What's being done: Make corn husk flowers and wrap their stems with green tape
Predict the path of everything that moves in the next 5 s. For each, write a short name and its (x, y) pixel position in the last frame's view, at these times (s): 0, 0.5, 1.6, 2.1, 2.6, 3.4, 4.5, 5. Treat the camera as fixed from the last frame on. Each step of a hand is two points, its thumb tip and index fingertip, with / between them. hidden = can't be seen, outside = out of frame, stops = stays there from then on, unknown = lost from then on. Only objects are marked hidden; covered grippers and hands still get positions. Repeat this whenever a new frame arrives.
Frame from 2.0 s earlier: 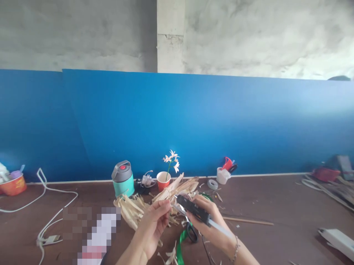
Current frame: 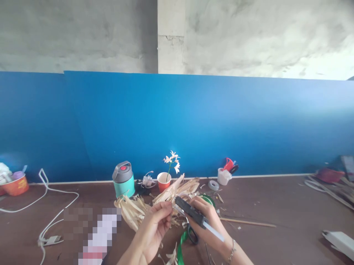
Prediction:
black hot glue gun: (191, 211) (193, 212) (214, 219) (236, 215) (241, 228) stops
corn husk flower: (173, 202) (172, 202) (170, 203) (170, 201) (169, 196) (165, 192) (167, 195) (168, 196)
left hand: (173, 207)/(170, 206) (172, 207)/(170, 204) (171, 209)/(170, 206) (170, 215)/(168, 214) (171, 207)/(169, 205) (169, 203)/(167, 203) (170, 202)/(167, 207) (169, 201)/(167, 208)
right hand: (191, 214)/(190, 218) (192, 214)/(194, 218) (215, 234)/(213, 228) (244, 225)/(238, 217) (233, 237)/(223, 232) (194, 234)/(186, 230) (178, 207)/(177, 209) (182, 206)/(182, 207)

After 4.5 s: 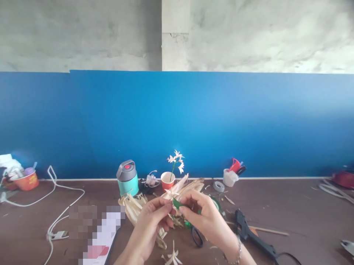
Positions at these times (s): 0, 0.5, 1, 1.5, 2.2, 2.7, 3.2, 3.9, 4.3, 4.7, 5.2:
corn husk flower: (171, 196) (172, 197) (171, 197) (172, 199) (173, 202) (173, 202) (174, 202) stops
left hand: (174, 203)/(171, 208) (173, 202)/(171, 209) (174, 204)/(170, 208) (176, 205)/(171, 209) (179, 206)/(172, 212) (179, 206)/(172, 212) (179, 208)/(174, 212) (176, 203)/(173, 210) (173, 204)/(173, 209) (172, 207)/(174, 211) (172, 210)/(173, 209)
right hand: (183, 209)/(182, 210) (186, 208)/(187, 208) (181, 211)/(176, 206) (179, 206)/(178, 210) (179, 206)/(178, 209) (178, 204)/(180, 210) (179, 205)/(177, 208) (179, 205)/(177, 207) (180, 204)/(181, 192) stops

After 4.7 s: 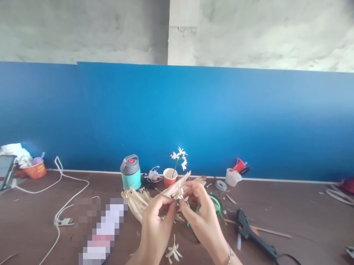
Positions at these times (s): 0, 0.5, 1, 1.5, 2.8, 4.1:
right hand: (183, 201)/(183, 188) (185, 201)/(184, 189) (184, 201)/(185, 189) (184, 202)/(184, 191) (185, 203)/(183, 197) (189, 207)/(177, 199)

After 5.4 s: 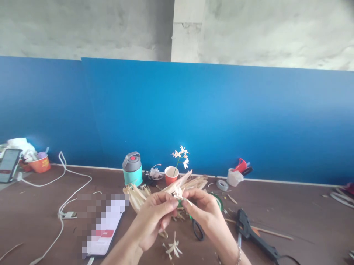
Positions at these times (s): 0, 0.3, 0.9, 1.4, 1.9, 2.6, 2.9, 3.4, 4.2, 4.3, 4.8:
left hand: (179, 199)/(175, 208) (180, 203)/(176, 213) (180, 206)/(178, 213) (179, 208)/(180, 212) (180, 209)/(181, 212) (181, 201)/(177, 206) (180, 202)/(177, 204) (177, 207)/(183, 205) (176, 202)/(176, 203) stops
right hand: (182, 200)/(181, 199) (181, 204)/(179, 204) (182, 205)/(181, 205) (182, 207)/(183, 206) (182, 207)/(185, 207) (182, 201)/(185, 205) (184, 196)/(185, 202) (182, 195)/(183, 200) (182, 200)/(181, 204) (182, 201)/(181, 204) (180, 199)/(180, 201)

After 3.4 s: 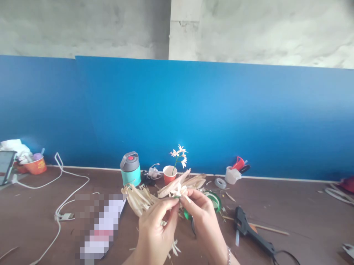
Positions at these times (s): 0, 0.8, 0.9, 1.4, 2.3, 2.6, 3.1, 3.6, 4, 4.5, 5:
corn husk flower: (179, 192) (177, 194) (177, 194) (176, 196) (178, 197) (175, 198) (175, 201) (176, 199) (176, 202) (174, 204) (171, 198)
left hand: (175, 206)/(181, 203) (174, 201)/(174, 202) (174, 200)/(174, 201) (176, 201)/(173, 203) (177, 201)/(174, 205) (178, 204)/(174, 208) (177, 208)/(177, 207) (176, 206)/(176, 206) (179, 205)/(176, 206) (180, 208)/(172, 211) (179, 202)/(171, 203)
right hand: (180, 194)/(181, 199) (180, 199)/(179, 203) (180, 200)/(179, 203) (178, 198)/(178, 200) (180, 201)/(182, 201) (179, 204)/(182, 205) (179, 207)/(182, 206) (179, 202)/(180, 204) (178, 207)/(182, 209) (177, 206)/(181, 208) (176, 202)/(178, 205)

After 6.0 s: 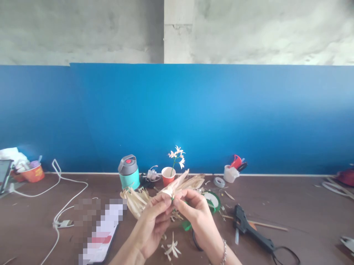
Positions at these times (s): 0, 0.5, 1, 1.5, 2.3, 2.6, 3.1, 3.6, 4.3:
corn husk flower: (170, 194) (172, 195) (172, 196) (172, 197) (170, 199) (169, 196) (168, 198) (169, 200) (175, 205)
left hand: (173, 199)/(167, 206) (172, 199)/(171, 202) (173, 200)/(171, 206) (175, 198)/(171, 208) (176, 202)/(176, 202) (175, 198)/(174, 202) (174, 204)/(173, 208) (174, 204)/(176, 207) (179, 206)/(175, 217)
right hand: (174, 199)/(177, 201) (175, 199)/(175, 204) (176, 202)/(173, 205) (177, 203)/(174, 209) (177, 203)/(174, 206) (176, 205)/(173, 209) (178, 205)/(175, 211) (172, 202)/(174, 209) (175, 201)/(175, 204)

